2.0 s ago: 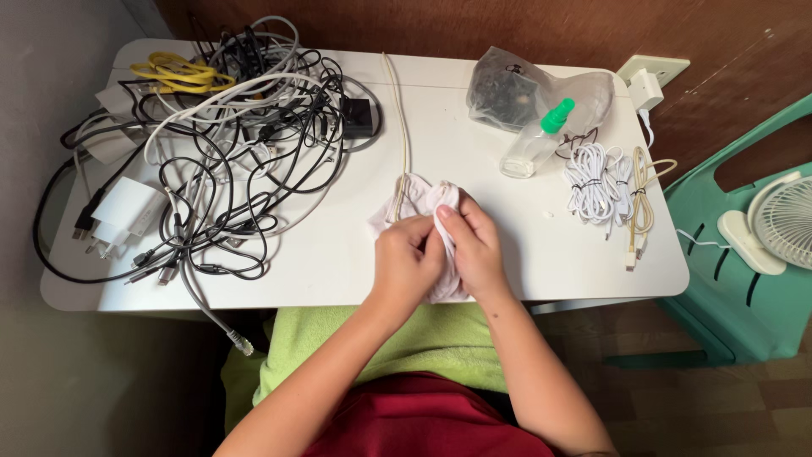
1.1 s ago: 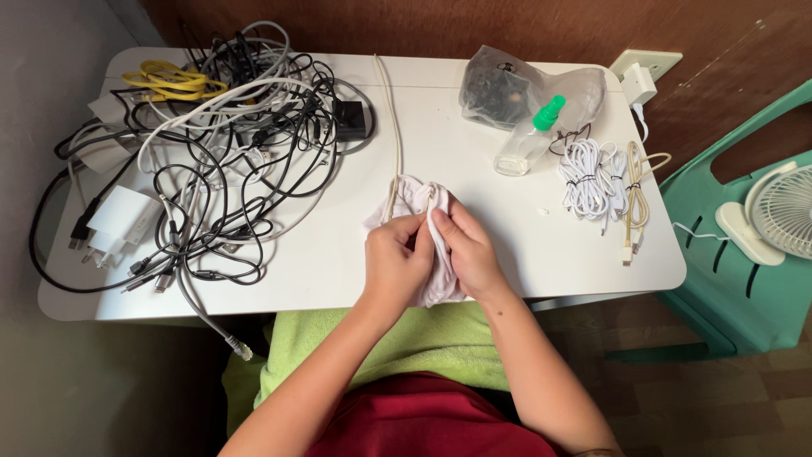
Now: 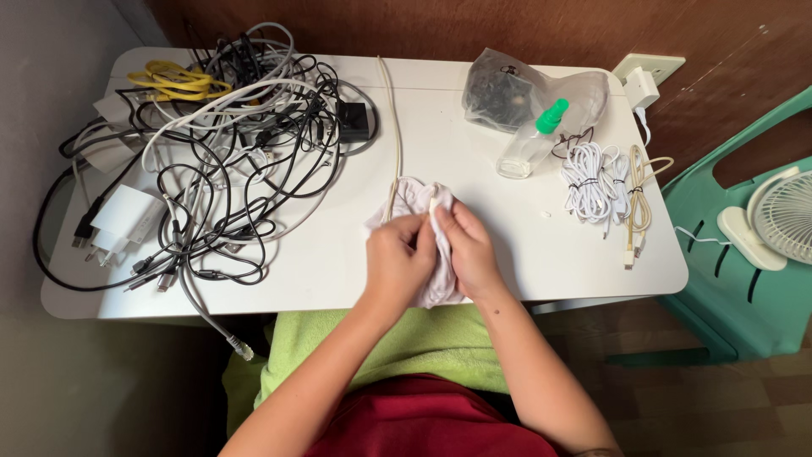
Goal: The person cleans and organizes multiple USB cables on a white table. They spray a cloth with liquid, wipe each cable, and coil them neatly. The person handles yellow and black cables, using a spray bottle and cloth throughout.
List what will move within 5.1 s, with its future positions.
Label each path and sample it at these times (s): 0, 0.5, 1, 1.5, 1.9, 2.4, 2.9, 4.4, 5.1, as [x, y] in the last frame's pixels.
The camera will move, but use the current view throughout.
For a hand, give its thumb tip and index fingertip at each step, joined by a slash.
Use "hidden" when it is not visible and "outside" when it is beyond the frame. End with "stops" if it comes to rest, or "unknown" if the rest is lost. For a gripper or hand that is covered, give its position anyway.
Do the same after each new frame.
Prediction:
pale pink cloth: [431, 228] [424, 214] [441, 248] [440, 242] [435, 241] [452, 245] [466, 249] [434, 214] [441, 254]
yellowed white USB cable: [398, 174] [396, 175] [406, 175] [409, 176] [412, 178] [408, 180] [419, 187] [395, 192] [384, 192]
left hand: [430, 224]/[433, 226] [441, 234]/[441, 234] [433, 215]/[445, 230] [407, 206]/[417, 220] [432, 217]/[445, 235] [446, 224]/[457, 222] [456, 236]/[450, 231] [464, 227]/[453, 245] [441, 217]/[444, 207]
right hand: [445, 211]/[429, 205] [457, 201]/[438, 212] [456, 204]/[442, 200] [467, 206]/[446, 195] [453, 198]/[434, 199] [483, 189]/[462, 200] [506, 180]/[464, 186] [483, 179]/[481, 200] [458, 210]/[441, 203]

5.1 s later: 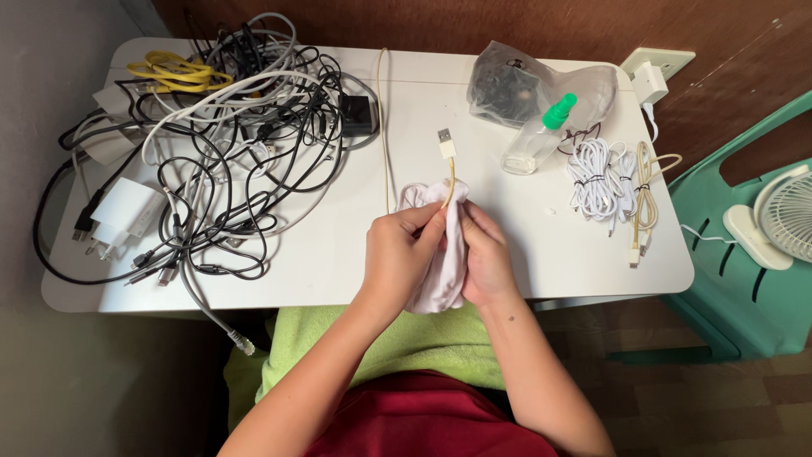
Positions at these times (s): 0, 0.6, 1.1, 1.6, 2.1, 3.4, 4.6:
pale pink cloth: [444, 251] [443, 225] [459, 207] [441, 211] stops
yellowed white USB cable: [387, 188] [408, 187] [386, 185] [376, 185] [397, 179] [394, 183] [366, 172]
clear spray bottle with green cap: [537, 137] [537, 137] [537, 137] [537, 137] [594, 162] [533, 216] [511, 181]
left hand: [444, 214]/[447, 203] [465, 274]/[462, 258] [451, 229]/[447, 233] [441, 225]/[434, 222] [470, 216]/[462, 211] [460, 213]/[452, 214] [416, 197]/[411, 198]
right hand: [461, 207]/[444, 199] [503, 175]/[490, 173] [514, 180]/[504, 167] [554, 168]/[610, 129] [585, 162]/[647, 97] [515, 225]/[525, 183] [479, 162]/[492, 164]

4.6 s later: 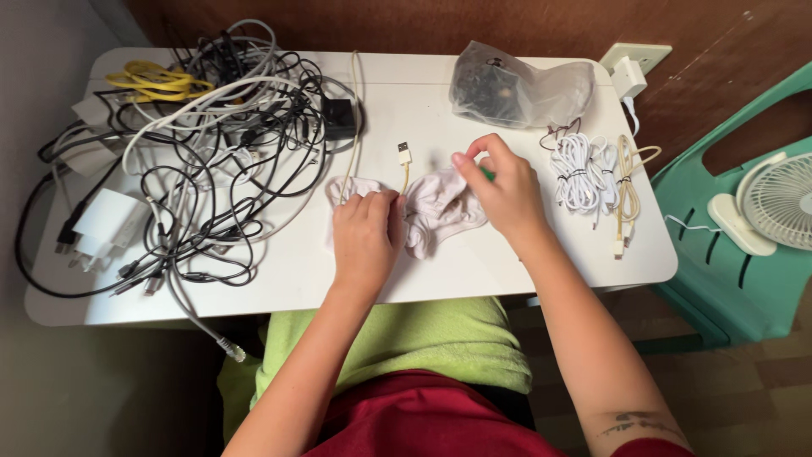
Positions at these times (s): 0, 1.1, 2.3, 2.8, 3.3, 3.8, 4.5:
clear spray bottle with green cap: [492, 179] [475, 180] [477, 176] [477, 176] [481, 174] stops
right hand: [461, 161]/[473, 163] [444, 162]/[471, 154] [450, 158]/[477, 152] [448, 159]/[476, 151] [466, 140]/[476, 144] [467, 143]/[488, 144] [451, 155]/[479, 146]

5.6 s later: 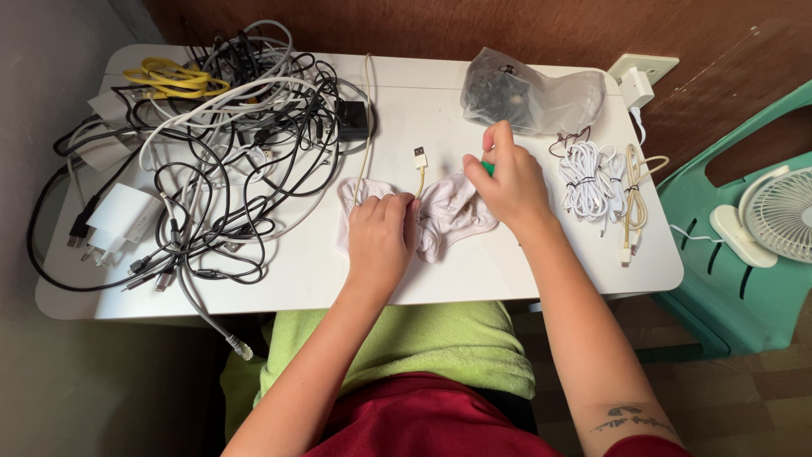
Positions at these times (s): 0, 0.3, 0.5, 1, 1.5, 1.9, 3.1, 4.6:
pale pink cloth: [436, 215] [436, 215] [436, 215] [436, 215] [438, 218] [441, 220] [412, 207] [413, 230]
yellowed white USB cable: [362, 178] [362, 178] [363, 176] [362, 177] [364, 178] [361, 180] [371, 182] [372, 144]
clear spray bottle with green cap: [492, 174] [506, 143] [510, 128] [503, 130] stops
left hand: [415, 203]/[410, 201] [416, 204]/[411, 201] [417, 204]/[411, 202] [416, 204]/[411, 201] [418, 206]/[412, 203] [421, 209]/[415, 207] [425, 220]/[425, 206] [403, 184]/[390, 172]
right hand: [466, 159]/[492, 148] [510, 111]/[515, 109] [512, 110]/[529, 83] [520, 114]/[552, 81] [467, 204]/[464, 185] [490, 178]/[479, 176] [443, 183]/[433, 180] [439, 182]/[423, 177]

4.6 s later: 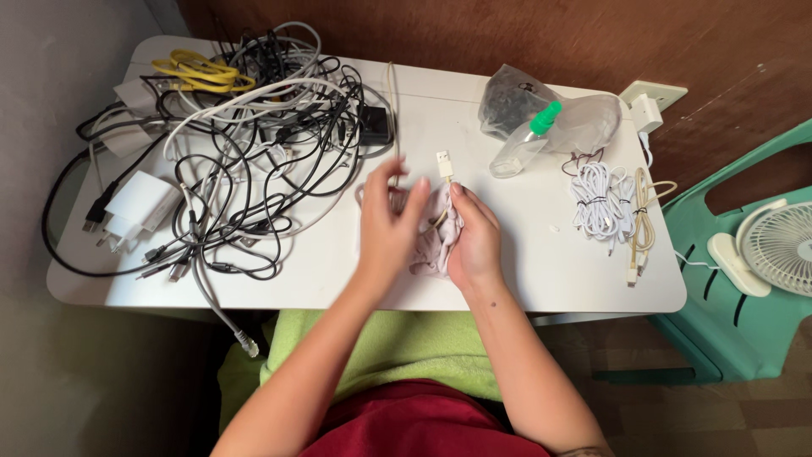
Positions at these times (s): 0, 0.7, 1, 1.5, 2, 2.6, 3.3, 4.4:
pale pink cloth: [430, 234] [432, 233] [434, 238] [432, 246] [434, 243] [434, 251] [431, 251] [445, 253]
yellowed white USB cable: [397, 146] [401, 158] [410, 154] [445, 220] [405, 161] [418, 164] [417, 166] [405, 169]
left hand: [425, 187]/[413, 175] [439, 168]/[456, 175] [442, 163]/[458, 169] [442, 162]/[459, 172] [445, 172]/[459, 177] [438, 164]/[467, 184] [444, 190]/[455, 191] [460, 200]/[467, 193]
right hand: [459, 189]/[443, 182] [452, 201]/[434, 188] [457, 209]/[433, 194] [465, 212]/[441, 198] [448, 201]/[436, 212] [459, 223]/[444, 232] [447, 210]/[433, 203] [483, 207]/[457, 200]

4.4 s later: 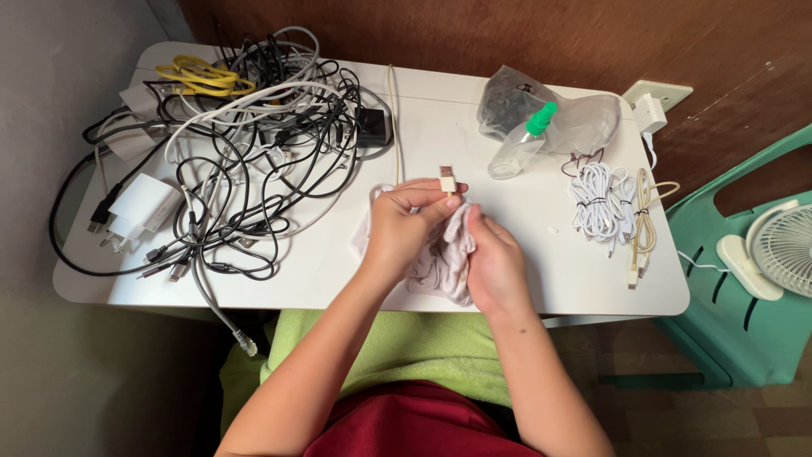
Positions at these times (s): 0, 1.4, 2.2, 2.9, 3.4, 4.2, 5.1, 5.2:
yellowed white USB cable: [400, 171] [425, 217] [469, 136] [418, 174] [393, 207] [528, 130] [487, 125] [454, 102]
left hand: [455, 201]/[462, 194] [424, 167]/[442, 170] [444, 169]/[446, 141] [403, 177]/[423, 198] [377, 230]/[432, 196] [376, 236]/[370, 197] [292, 174]/[318, 141] [280, 169]/[299, 127]
right hand: [479, 208]/[454, 201] [484, 173]/[480, 156] [562, 73]/[540, 95] [461, 132]/[499, 68] [423, 192]/[401, 156] [500, 105]/[483, 94] [461, 181]/[473, 194] [458, 182]/[472, 185]

